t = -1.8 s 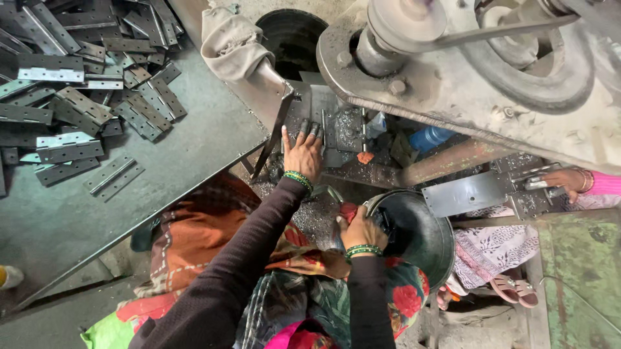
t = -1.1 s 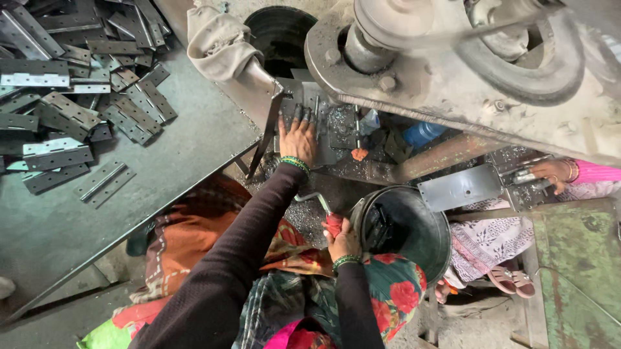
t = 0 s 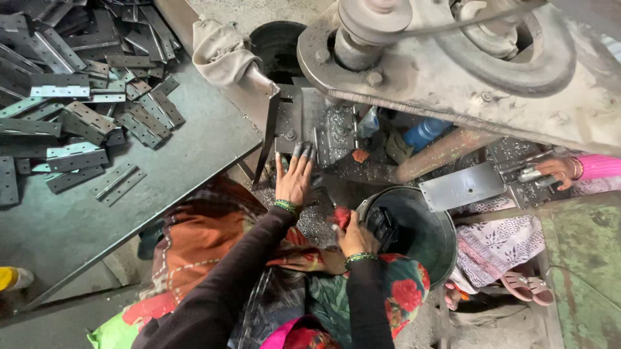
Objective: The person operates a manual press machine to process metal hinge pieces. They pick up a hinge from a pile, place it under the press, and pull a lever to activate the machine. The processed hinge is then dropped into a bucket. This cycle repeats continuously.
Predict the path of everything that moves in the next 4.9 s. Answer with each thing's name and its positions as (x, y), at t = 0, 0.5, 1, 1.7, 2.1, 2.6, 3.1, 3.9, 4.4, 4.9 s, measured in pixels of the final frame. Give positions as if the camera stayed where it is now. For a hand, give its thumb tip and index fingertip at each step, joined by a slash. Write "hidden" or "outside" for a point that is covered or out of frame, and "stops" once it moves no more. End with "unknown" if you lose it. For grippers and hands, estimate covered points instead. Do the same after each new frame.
steel hinge: (315, 145) (318, 135) (312, 141) (316, 140) (317, 138) (316, 138) (317, 128) (317, 117) (315, 111) hidden
left hand: (304, 176)/(309, 152) (319, 143)/(315, 133) (315, 157)/(309, 140) (314, 163)/(310, 148) (313, 164)/(312, 149) (311, 160)/(313, 144) (311, 158)/(311, 138) (312, 149)/(312, 130) (309, 152)/(313, 131) (295, 166)/(301, 149)

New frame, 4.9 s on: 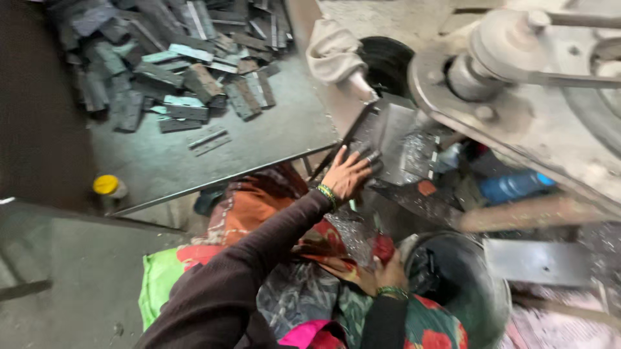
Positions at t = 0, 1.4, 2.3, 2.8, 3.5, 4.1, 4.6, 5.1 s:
steel hinge: (209, 142) (294, 133) (391, 155) (394, 154) (398, 143) (400, 133) (394, 166) (401, 161)
left hand: (359, 178)/(371, 164) (294, 151)/(281, 140) (380, 175)/(384, 158) (382, 169)/(388, 157) (383, 161)/(389, 146) (390, 150)/(393, 140) (377, 190)/(383, 162) (395, 175)/(393, 161)
right hand: (375, 257)/(393, 248) (374, 256)/(393, 247) (385, 256)/(408, 255) (387, 265)/(409, 256) (377, 257)/(401, 251) (370, 261)/(395, 251) (377, 257)/(401, 247) (371, 259)/(390, 249)

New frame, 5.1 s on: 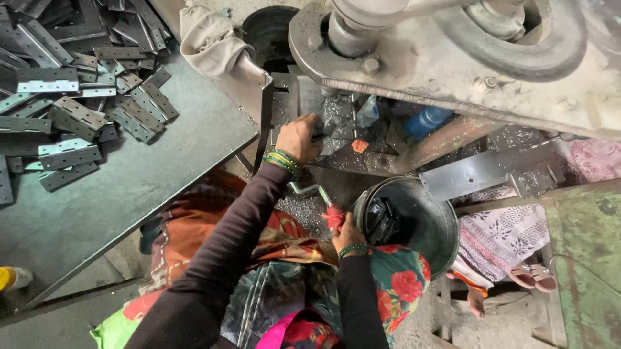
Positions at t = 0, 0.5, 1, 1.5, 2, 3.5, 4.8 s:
press lever with red cloth-wrapped handle: (332, 208) (337, 208) (339, 211) (339, 211) (337, 213) (346, 195) (342, 206)
steel hinge: (319, 130) (312, 138) (317, 130) (315, 128) (316, 126) (317, 112) (310, 65)
left hand: (324, 144)/(317, 130) (312, 160)/(309, 137) (314, 149)/(311, 132) (311, 148)/(311, 134) (310, 148)/(311, 134) (310, 138)/(312, 118) (323, 126)/(315, 102)
right hand: (334, 227)/(347, 212) (339, 229)/(354, 214) (341, 229)/(355, 213) (341, 229)/(354, 212) (338, 227)/(352, 211) (344, 214)/(363, 202) (338, 222)/(357, 209)

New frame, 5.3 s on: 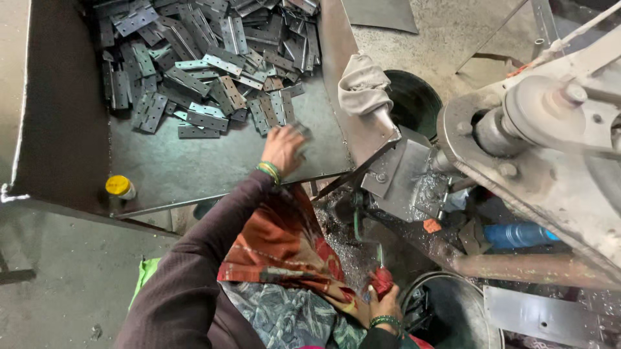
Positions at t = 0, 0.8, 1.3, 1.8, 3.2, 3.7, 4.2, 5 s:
steel hinge: (264, 113) (276, 159) (324, 150) (396, 201) (404, 200) (368, 193) (367, 190) (404, 205)
left hand: (310, 156)/(308, 138) (273, 153)/(274, 142) (308, 150)/(325, 137) (384, 228)/(403, 204) (379, 210)/(382, 204) (351, 203)/(349, 199) (356, 203)/(359, 202) (386, 213)/(399, 195)

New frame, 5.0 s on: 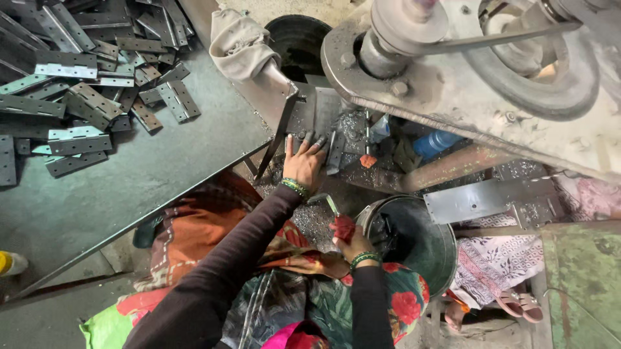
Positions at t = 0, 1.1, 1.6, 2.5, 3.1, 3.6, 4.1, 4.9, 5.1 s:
steel hinge: (330, 152) (328, 127) (327, 120) (327, 142) (327, 127) (322, 142) (326, 137) (328, 121) (328, 119)
left hand: (320, 166)/(326, 143) (321, 147)/(323, 134) (321, 135)/(326, 120) (325, 169)/(321, 140) (329, 138)/(325, 128) (319, 159)/(319, 145) (322, 162)/(321, 144) (319, 147)/(322, 130) (320, 144)/(323, 125)

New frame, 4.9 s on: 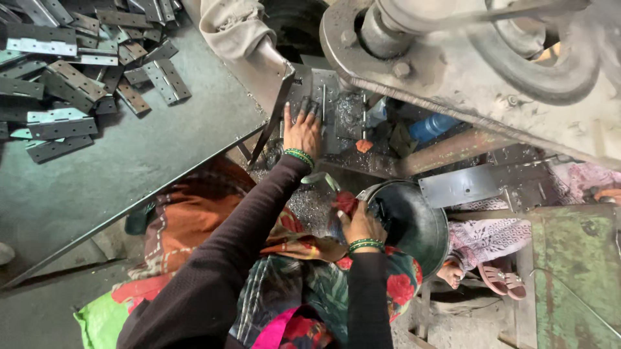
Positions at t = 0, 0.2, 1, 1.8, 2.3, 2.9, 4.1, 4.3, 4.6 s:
press lever with red cloth-wrapped handle: (342, 196) (332, 205) (340, 202) (338, 200) (339, 195) (339, 195) (334, 198) (329, 202) (332, 206)
steel hinge: (323, 104) (324, 101) (323, 98) (322, 53) hidden hidden hidden hidden hidden
left hand: (314, 131)/(317, 113) (315, 127)/(318, 108) (317, 131)/(319, 107) (319, 126)/(319, 102) (256, 209)/(262, 192) (246, 213)/(255, 197) (215, 155)/(207, 141) (195, 108)/(176, 82) (174, 84)/(161, 57)
right hand: (339, 218)/(359, 208) (328, 219)/(348, 210) (335, 220)/(354, 208) (327, 234)/(347, 210) (321, 239)/(324, 225) (326, 254)/(331, 250) (328, 211)/(344, 195) (326, 214)/(342, 198) (325, 220)/(338, 205)

